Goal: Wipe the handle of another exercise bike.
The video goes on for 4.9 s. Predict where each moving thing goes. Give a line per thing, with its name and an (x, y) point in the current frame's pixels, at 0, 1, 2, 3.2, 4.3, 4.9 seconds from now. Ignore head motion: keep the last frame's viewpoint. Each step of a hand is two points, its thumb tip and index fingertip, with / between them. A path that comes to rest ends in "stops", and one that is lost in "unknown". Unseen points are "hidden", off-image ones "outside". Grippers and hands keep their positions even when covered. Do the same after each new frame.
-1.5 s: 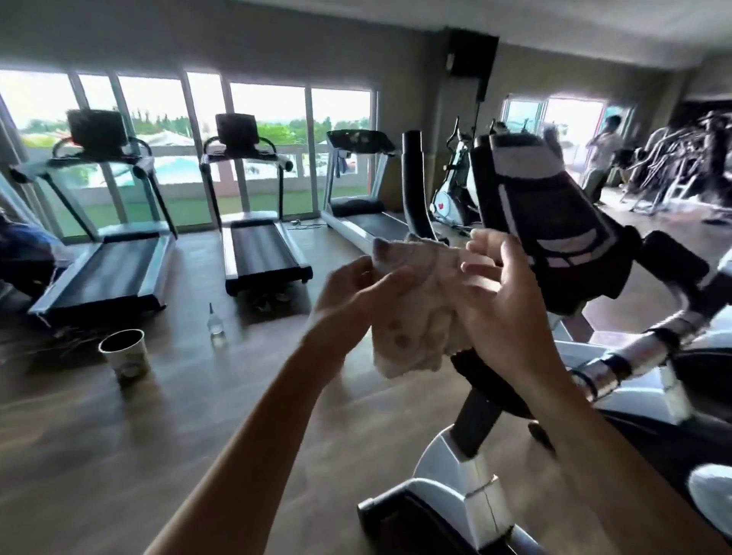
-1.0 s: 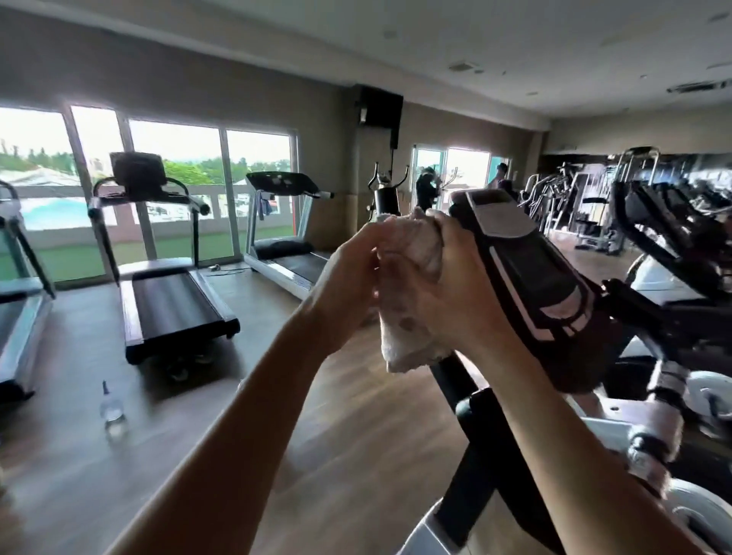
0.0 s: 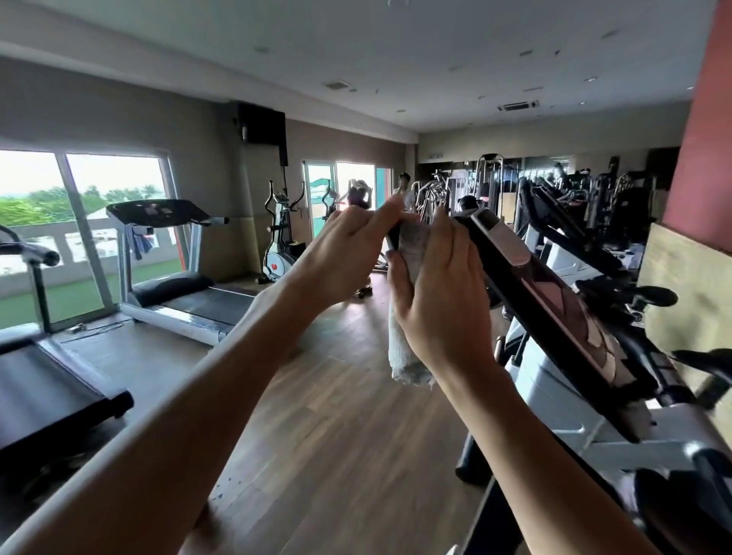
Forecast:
light grey cleaning cloth: (405, 307) (415, 312) (456, 378) (435, 344) (434, 335) (401, 283)
left hand: (399, 191)/(415, 232) (380, 175)/(420, 217) (388, 181)/(422, 217) (394, 193)/(415, 223) (398, 224)/(420, 234) (356, 208)/(406, 245)
right hand: (399, 248)/(447, 213) (403, 280)/(453, 231) (431, 346)/(438, 280) (413, 330)/(446, 257) (419, 335)/(468, 267) (396, 279)/(441, 228)

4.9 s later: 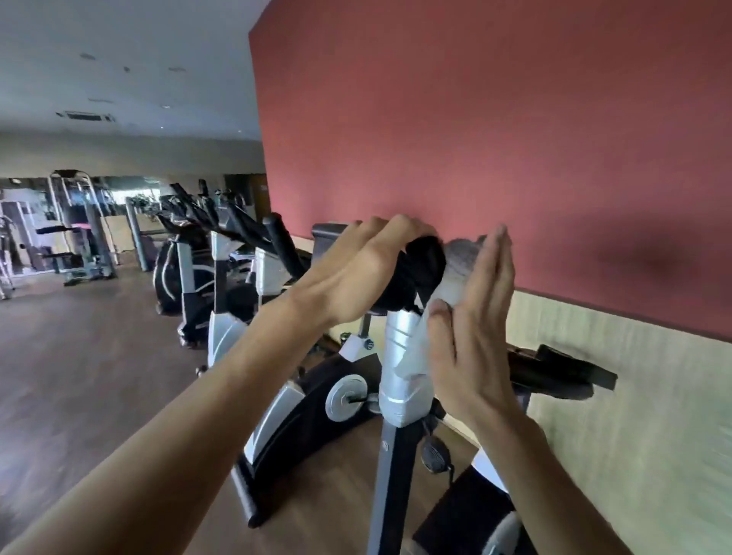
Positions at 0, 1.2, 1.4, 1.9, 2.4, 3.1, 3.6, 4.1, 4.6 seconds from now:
light grey cleaning cloth: (444, 300) (428, 318) (424, 300) (422, 315) (422, 306) (417, 287) (409, 279) (452, 421) (428, 357)
left hand: (411, 225)/(437, 258) (390, 238)/(450, 228) (382, 238)/(445, 227) (391, 224)/(451, 224) (398, 216)/(453, 232) (409, 225)/(457, 220) (389, 223)/(458, 222) (415, 240)/(463, 223) (423, 263)/(462, 243)
right hand: (439, 297)/(492, 231) (418, 299)/(482, 285) (416, 274)/(484, 263) (417, 295)/(471, 282) (422, 285)/(458, 281) (410, 268)/(448, 267) (399, 265)/(442, 250) (476, 423)/(439, 371) (417, 309)/(467, 278)

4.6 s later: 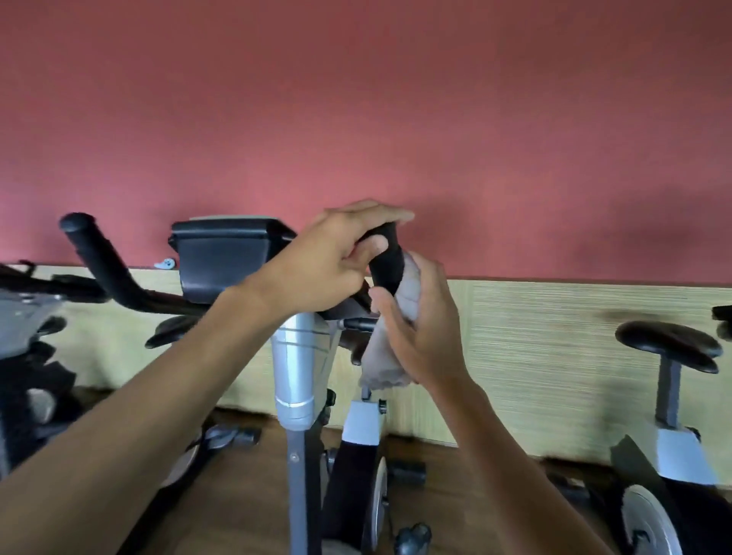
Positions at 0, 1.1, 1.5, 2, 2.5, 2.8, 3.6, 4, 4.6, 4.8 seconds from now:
light grey cleaning cloth: (391, 326) (414, 332) (414, 343) (409, 347) (438, 338) (419, 349) (396, 349) (382, 336) (422, 343) (421, 350)
left hand: (373, 240)/(404, 217) (411, 268)/(405, 288) (431, 287)/(385, 297) (425, 312)/(382, 293) (435, 323)/(429, 280) (435, 318)/(425, 280) (426, 324)/(414, 284) (416, 323)/(409, 274) (428, 328)/(422, 292) (443, 326)/(424, 297)
right hand: (376, 285)/(400, 249) (402, 327)/(425, 287) (413, 334)/(435, 294) (419, 334)/(443, 310) (434, 329)/(451, 326) (431, 332)/(450, 310) (409, 342)/(449, 319) (406, 321)/(439, 298) (430, 326)/(460, 315) (434, 337)/(458, 313)

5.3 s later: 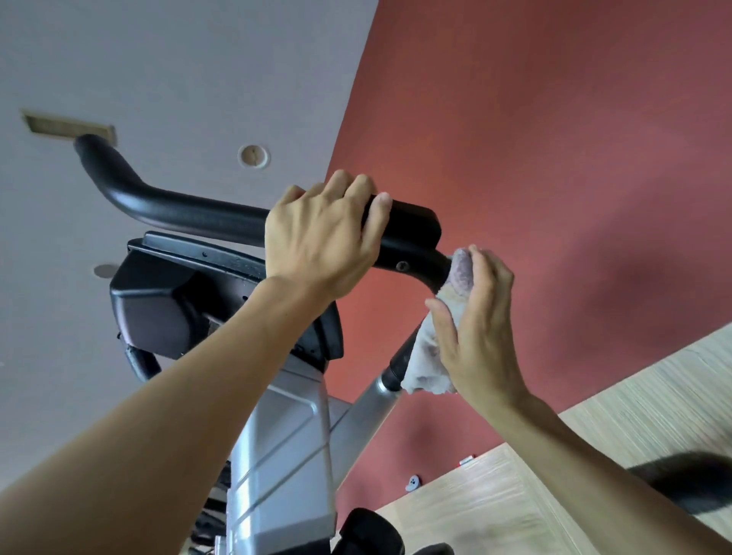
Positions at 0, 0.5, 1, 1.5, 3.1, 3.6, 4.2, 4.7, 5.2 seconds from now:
light grey cleaning cloth: (437, 332) (438, 332) (432, 312) (416, 270) (221, 186) (237, 184) (244, 211) (246, 175) (235, 196)
left hand: (377, 191)/(356, 207) (365, 187)/(356, 207) (357, 192)/(353, 205) (260, 187)/(270, 178) (125, 167)/(160, 181) unknown
right hand: (436, 290)/(476, 246) (440, 290)/(479, 246) (431, 275)/(476, 230) (367, 256)/(364, 206) (195, 183)/(206, 200) (187, 179)/(189, 202) (181, 188)/(169, 205) (220, 166)/(211, 157) (210, 163)/(186, 202)

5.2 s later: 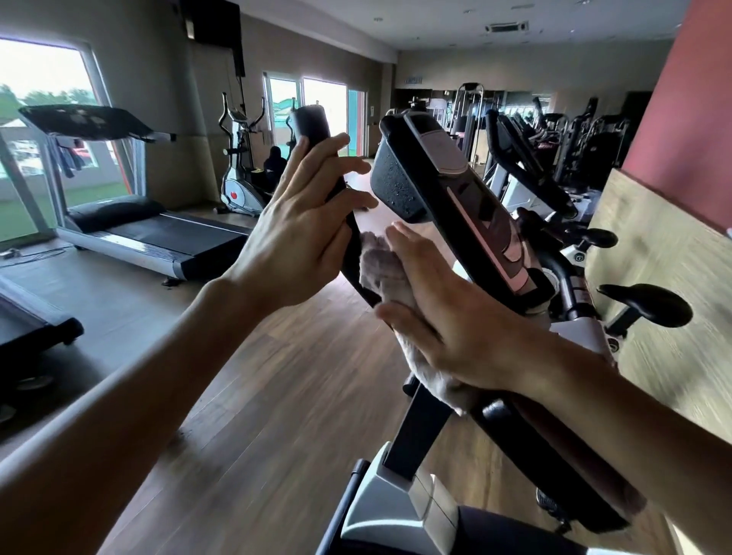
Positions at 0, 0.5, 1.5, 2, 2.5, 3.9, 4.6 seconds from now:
light grey cleaning cloth: (403, 320) (411, 322) (393, 321) (434, 333) (509, 376) (525, 417) (524, 415)
left hand: (339, 216)/(363, 206) (352, 212)/(371, 203) (344, 206)/(369, 169) (346, 216)/(372, 183) (400, 261)/(413, 243) (398, 280)/(405, 269) (409, 287)/(399, 270)
right hand: (374, 307)/(388, 229) (375, 297)/(383, 226) (369, 290)/(384, 221) (399, 343)/(401, 259) (528, 420)/(474, 347) (526, 420)/(483, 383) (525, 398)/(483, 318)

